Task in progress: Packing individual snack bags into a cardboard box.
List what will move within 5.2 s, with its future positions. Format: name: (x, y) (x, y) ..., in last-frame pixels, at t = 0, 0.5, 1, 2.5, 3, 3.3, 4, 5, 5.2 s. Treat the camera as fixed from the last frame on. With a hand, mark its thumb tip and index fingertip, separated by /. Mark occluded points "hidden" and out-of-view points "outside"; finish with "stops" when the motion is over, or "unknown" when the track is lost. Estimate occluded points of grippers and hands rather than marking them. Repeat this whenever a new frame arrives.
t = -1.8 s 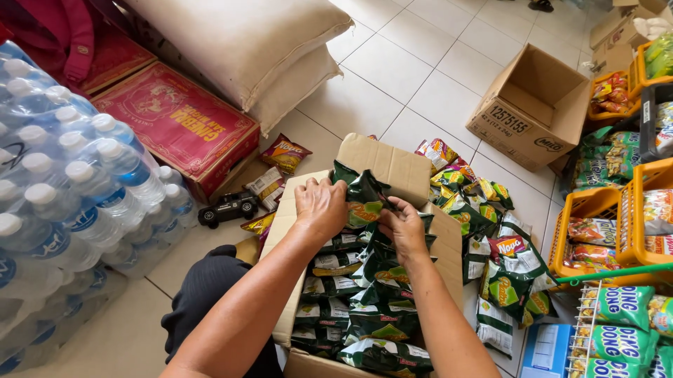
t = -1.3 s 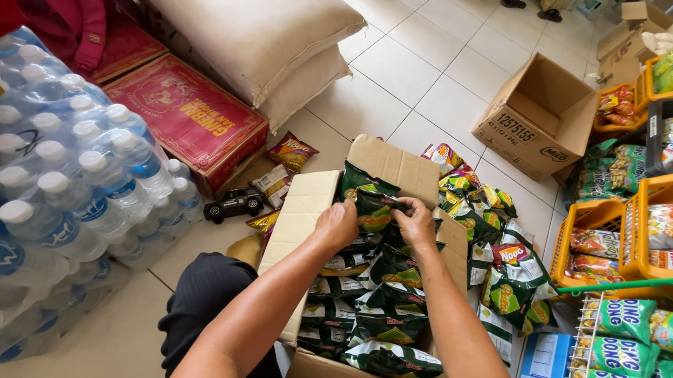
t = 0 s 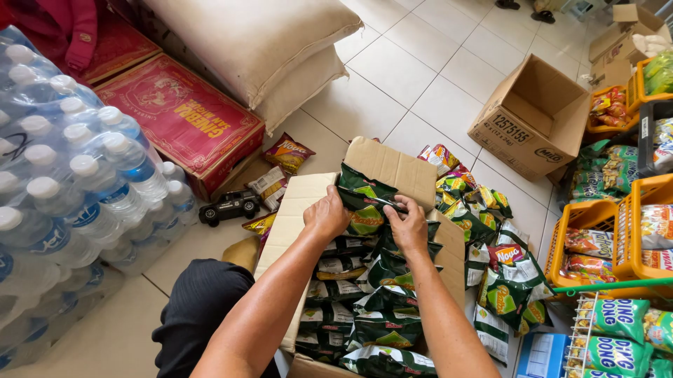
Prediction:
green Piattos snack bag: (366, 213) (364, 213) (363, 214) (340, 200) (354, 203) stops
green Piattos snack bag: (492, 334) (492, 334) (492, 334) (492, 334) (492, 334) (492, 334) (491, 321) (572, 341) (561, 320)
left hand: (341, 206)/(330, 193) (338, 204)/(329, 190) (334, 213)/(341, 185) (389, 234)/(395, 210) (537, 323)/(546, 300) (542, 334)/(528, 307) (494, 331)/(476, 305) (575, 310)/(578, 319) (560, 305)/(572, 294)
right hand: (385, 207)/(397, 197) (378, 215)/(385, 200) (380, 209)/(402, 198) (482, 265)/(486, 253) (558, 343)/(556, 337) (542, 346)/(545, 341) (503, 330)/(518, 331) (582, 372)/(568, 344) (575, 349)/(557, 323)

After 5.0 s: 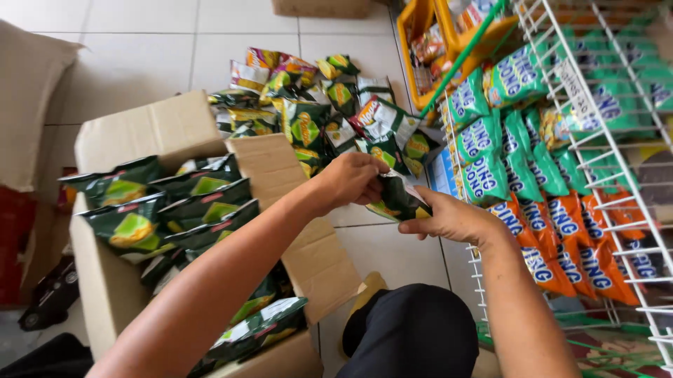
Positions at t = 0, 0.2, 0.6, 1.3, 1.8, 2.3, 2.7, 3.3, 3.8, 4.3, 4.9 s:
green Piattos snack bag: (397, 196) (349, 202) (177, 224) (135, 230) (116, 242) (167, 232) (173, 242) (163, 264) (159, 263) (153, 261) (154, 268)
left hand: (376, 171)/(389, 174) (316, 202)/(328, 178) (133, 257)/(122, 203) (81, 258)/(65, 228) (64, 264)/(47, 232) (123, 237)/(119, 224) (148, 249)/(139, 221) (149, 262)/(138, 250) (142, 260)/(136, 246) (123, 248)/(121, 240) (113, 256)/(116, 256)
right hand: (400, 228)/(395, 202) (353, 232)/(348, 207) (197, 243)/(199, 221) (155, 242)/(157, 220) (130, 262)/(144, 247) (175, 249)/(174, 208) (178, 232)/(173, 217) (154, 248)/(151, 235) (158, 263)/(151, 236) (152, 258)/(135, 228) (171, 283)/(143, 227)

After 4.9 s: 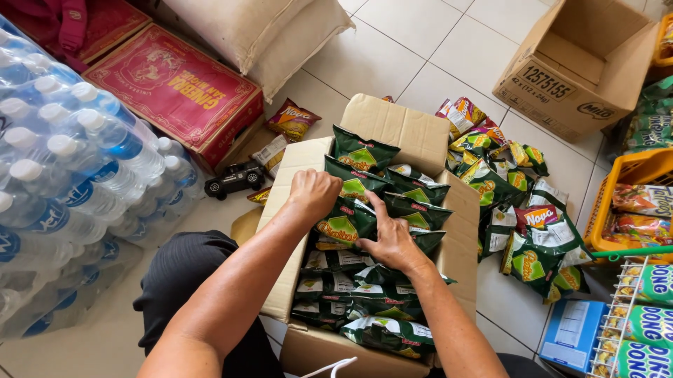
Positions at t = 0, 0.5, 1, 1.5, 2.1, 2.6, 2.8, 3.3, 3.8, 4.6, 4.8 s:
green Piattos snack bag: (346, 223) (350, 217) (345, 216) (324, 214) stops
green Piattos snack bag: hidden hidden hidden hidden (465, 238) (465, 238) (480, 248) (489, 276) (581, 277) (351, 231) (321, 230)
left hand: (327, 194)/(327, 194) (334, 197)/(335, 190) (340, 205)/(331, 195) (413, 227)/(416, 215) (526, 265)/(513, 242) (462, 268)/(455, 262) (482, 264)/(469, 240) (492, 282)/(472, 263) (567, 273)/(547, 245) (333, 231)/(325, 194) (307, 228)/(296, 205)
right hand: (359, 244)/(369, 191) (362, 230)/(373, 189) (387, 216)/(403, 178) (498, 227)/(503, 212) (511, 296)/(507, 295) (489, 276)/(482, 274) (490, 273)/(489, 271) (498, 284)/(484, 291) (610, 289)/(587, 287) (369, 254)/(367, 230) (330, 255)/(333, 234)

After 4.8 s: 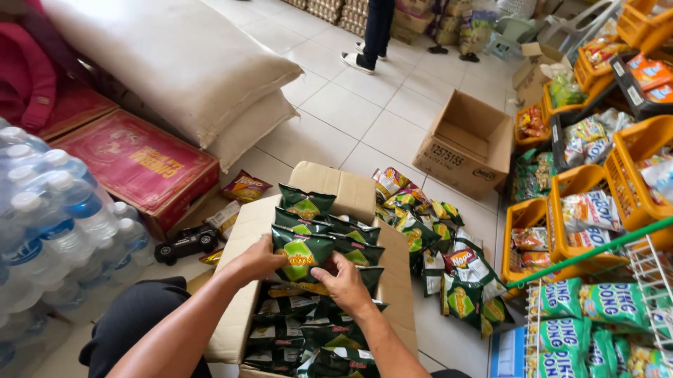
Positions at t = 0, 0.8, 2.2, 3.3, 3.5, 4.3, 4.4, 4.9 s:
green Piattos snack bag: (301, 255) (292, 246) (296, 284) (299, 284) (299, 282) (291, 282) stops
left hand: (288, 257)/(276, 240) (277, 250)/(248, 217) (269, 274)/(276, 250) (284, 285)/(290, 246) (289, 298)/(292, 243) (302, 231)/(272, 210) (300, 223)/(265, 210) (309, 226)/(275, 212)
right hand: (312, 269)/(312, 254) (304, 266)/(304, 245) (315, 271)/(318, 262) (323, 267)/(324, 262) (333, 267)/(332, 261) (372, 298)/(385, 275) (369, 302)/(389, 284) (371, 330)/(381, 311)

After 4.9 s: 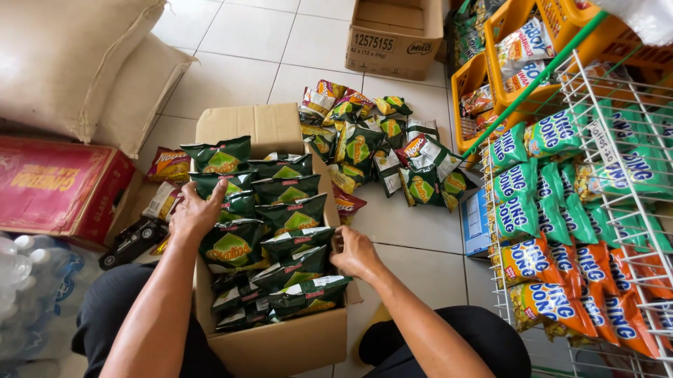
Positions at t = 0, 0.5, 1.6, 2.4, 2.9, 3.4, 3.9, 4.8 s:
green Piattos snack bag: (422, 188) (422, 188) (422, 187) (457, 158) (341, 173) (245, 222) (248, 225) (241, 254)
open cardboard box of green snack bags: (268, 244) (279, 242) (279, 229) stops
left hand: (225, 182)/(186, 182) (248, 185)/(209, 173) (408, 180)/(411, 161) (437, 165)/(432, 140) (314, 186)/(298, 148) (214, 235)/(200, 205) (225, 240)/(212, 218) (222, 261)/(229, 223)
right hand: (332, 253)/(337, 232) (360, 257)/(359, 243) (420, 210)/(420, 211) (471, 161)/(472, 164) (365, 191)/(372, 166) (258, 245)/(265, 215) (266, 238)/(286, 191) (267, 256)/(266, 230)

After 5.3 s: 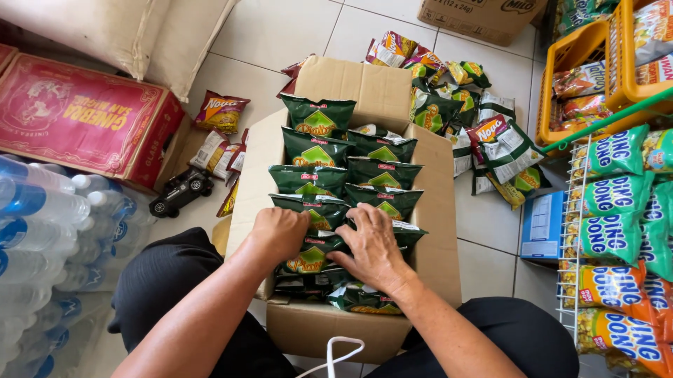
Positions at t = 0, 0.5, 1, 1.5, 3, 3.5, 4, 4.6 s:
green Piattos snack bag: (311, 255) (314, 258) (315, 261) (330, 252) stops
green Piattos snack bag: (509, 150) (509, 150) (509, 150) (509, 150) (513, 149) (501, 116) (422, 168) (389, 176)
left hand: (292, 243)/(297, 223) (309, 256)/(308, 222) (315, 253)/(312, 227) (456, 185)/(450, 164) (506, 152)/(498, 123) (485, 141)/(473, 94) (413, 191)/(401, 164) (381, 195)/(361, 169)
right hand: (329, 258)/(340, 231) (343, 254)/(348, 224) (355, 261)/(354, 238) (486, 187)/(483, 178) (538, 145)/(533, 147) (543, 113)/(530, 109) (445, 177)/(461, 154) (379, 215)/(413, 179)

